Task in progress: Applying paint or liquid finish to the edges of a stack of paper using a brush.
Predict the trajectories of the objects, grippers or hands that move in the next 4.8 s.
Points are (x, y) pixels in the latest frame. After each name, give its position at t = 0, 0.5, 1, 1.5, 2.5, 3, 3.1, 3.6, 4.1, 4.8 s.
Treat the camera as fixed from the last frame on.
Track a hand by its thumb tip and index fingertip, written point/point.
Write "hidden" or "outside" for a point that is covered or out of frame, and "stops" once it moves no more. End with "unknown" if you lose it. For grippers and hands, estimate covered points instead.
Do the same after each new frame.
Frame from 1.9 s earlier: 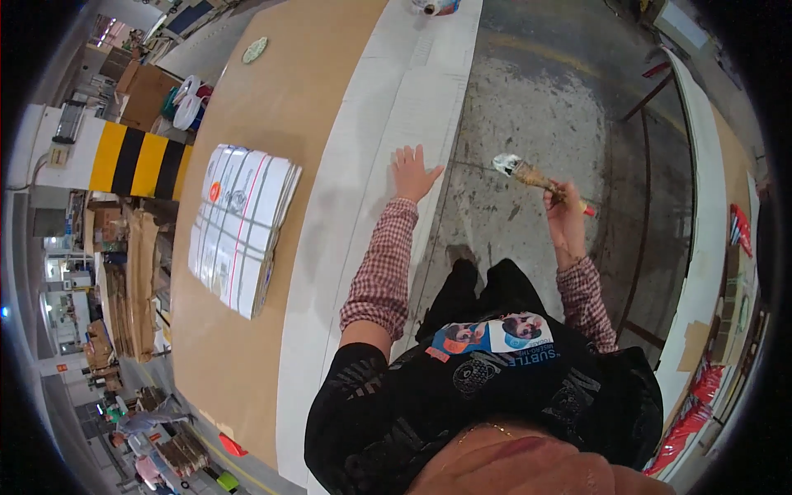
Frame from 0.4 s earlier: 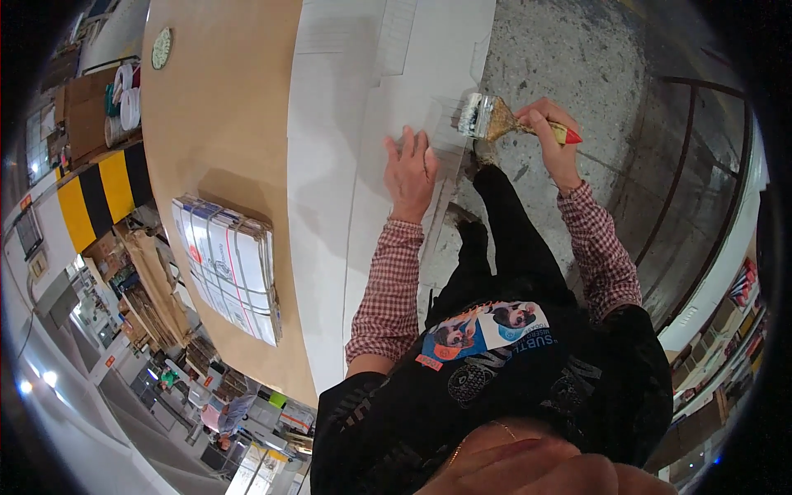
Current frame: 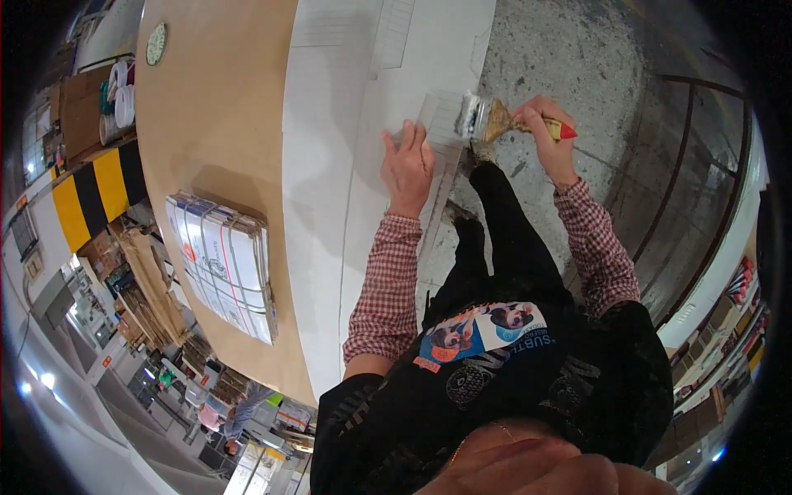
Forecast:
wide paintbrush with red-tipped wooden handle: (510, 121) (507, 128) (507, 154) (500, 155) (487, 188) (481, 213) (486, 218) (472, 228) (476, 241) (467, 247)
left hand: (424, 142)/(420, 127) (427, 142)/(421, 126) (431, 137)/(423, 122) (432, 187)/(407, 161) (421, 211)/(400, 188) (423, 211)/(399, 188) (426, 223)/(394, 202) (406, 227)/(395, 209) (418, 247)/(385, 230) (402, 244)/(388, 226)
right hand: (530, 111)/(523, 121) (525, 123)/(519, 128) (521, 148)/(516, 152) (515, 156)/(512, 160) (498, 189)/(495, 192) (496, 212)/(491, 212) (499, 218)/(494, 218) (484, 227)/(480, 227) (489, 240)/(485, 241) (476, 251)/(472, 249)

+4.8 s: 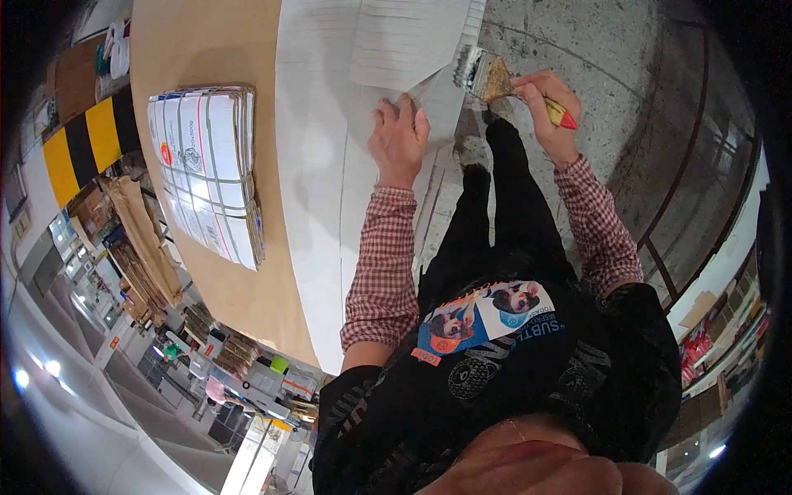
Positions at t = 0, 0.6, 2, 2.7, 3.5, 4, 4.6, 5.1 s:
wide paintbrush with red-tipped wooden handle: (511, 85) (500, 106) (540, 114) hidden hidden hidden hidden hidden
left hand: (423, 113)/(404, 95) (419, 143)/(401, 122) (424, 156)/(397, 134) (364, 148)/(349, 139) unknown
right hand: (525, 88)/(518, 90) (514, 108)/(508, 109) (555, 106)/(549, 110) unknown

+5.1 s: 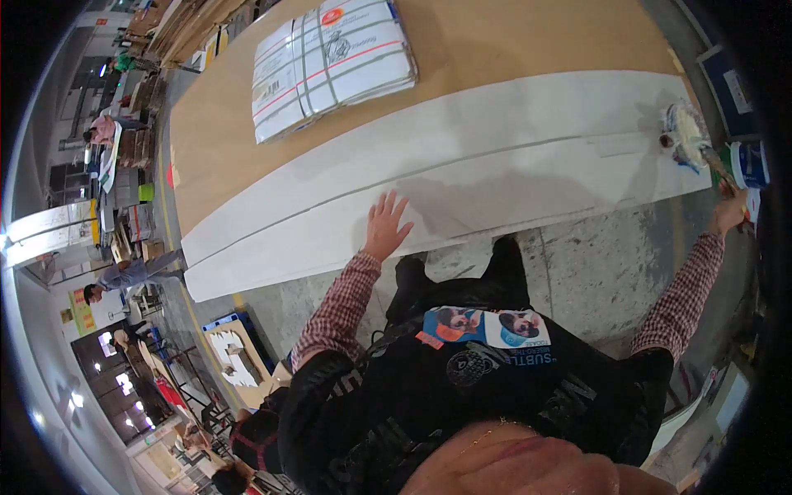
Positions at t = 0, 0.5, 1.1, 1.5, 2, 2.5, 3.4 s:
wide paintbrush with red-tipped wooden handle: (718, 167) (569, 285) (468, 293) (467, 287) (455, 290) (462, 293) (433, 295)
left hand: (411, 223)/(405, 199) (425, 244)/(428, 206) (417, 243)/(429, 217) (418, 236)/(432, 219) (419, 237)/(432, 221) (411, 247)/(419, 220) (401, 248)/(410, 223)
right hand: (738, 181)/(731, 173) (592, 316)/(584, 303) (484, 301)/(476, 298) (477, 292)/(473, 290) (471, 295)/(465, 293) (474, 304)/(470, 300) (441, 302)/(440, 302)

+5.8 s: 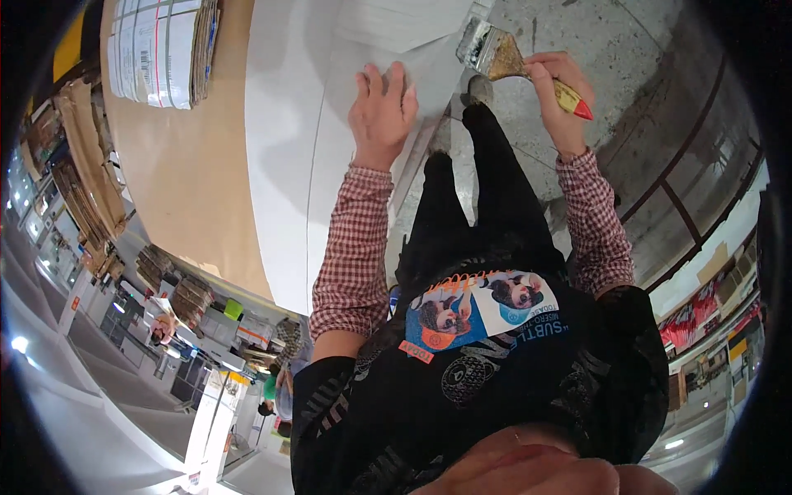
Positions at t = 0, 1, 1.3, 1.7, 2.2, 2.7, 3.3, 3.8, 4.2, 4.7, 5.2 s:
wide paintbrush with red-tipped wooden handle: (521, 66) (510, 101) (501, 110) (506, 105) (490, 132) (497, 134) (483, 158) (479, 162) (474, 172) (472, 164) (469, 187)
left hand: (409, 88)/(399, 63) (407, 108)/(396, 83) (419, 117)/(393, 88) (409, 128)/(392, 103) (418, 134)/(389, 108) (407, 138)/(393, 115) (403, 166)/(364, 143) (391, 155)/(373, 133) (407, 167)/(373, 141) (394, 161)/(384, 140) (409, 172)/(382, 148)
right hand: (539, 65)/(538, 68) (525, 97)/(523, 98) (519, 108)/(516, 111) (519, 107)/(517, 107) (507, 132)/(504, 134) (513, 136)/(511, 136) (498, 161)/(494, 160) (492, 160)/(489, 160) (487, 172)/(485, 173) (486, 168)/(483, 165) (480, 187)/(479, 186)

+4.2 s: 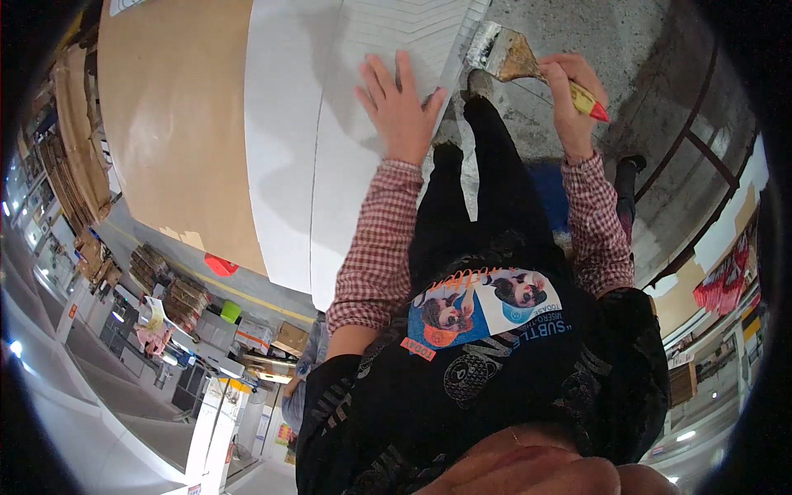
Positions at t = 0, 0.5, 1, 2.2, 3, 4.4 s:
wide paintbrush with red-tipped wooden handle: (533, 67) (529, 58) (529, 87) (525, 106) (517, 136) (499, 139)
left hand: (442, 87)/(401, 54) (426, 78)/(412, 56) (443, 95)/(411, 63) (429, 124)/(402, 95) (426, 139)/(395, 114) (410, 146)/(399, 126)
right hand: (549, 65)/(546, 68) (547, 60)/(542, 61) (543, 84)/(540, 85) (542, 104)/(539, 108) (530, 131)/(529, 134) (510, 140)/(511, 140)

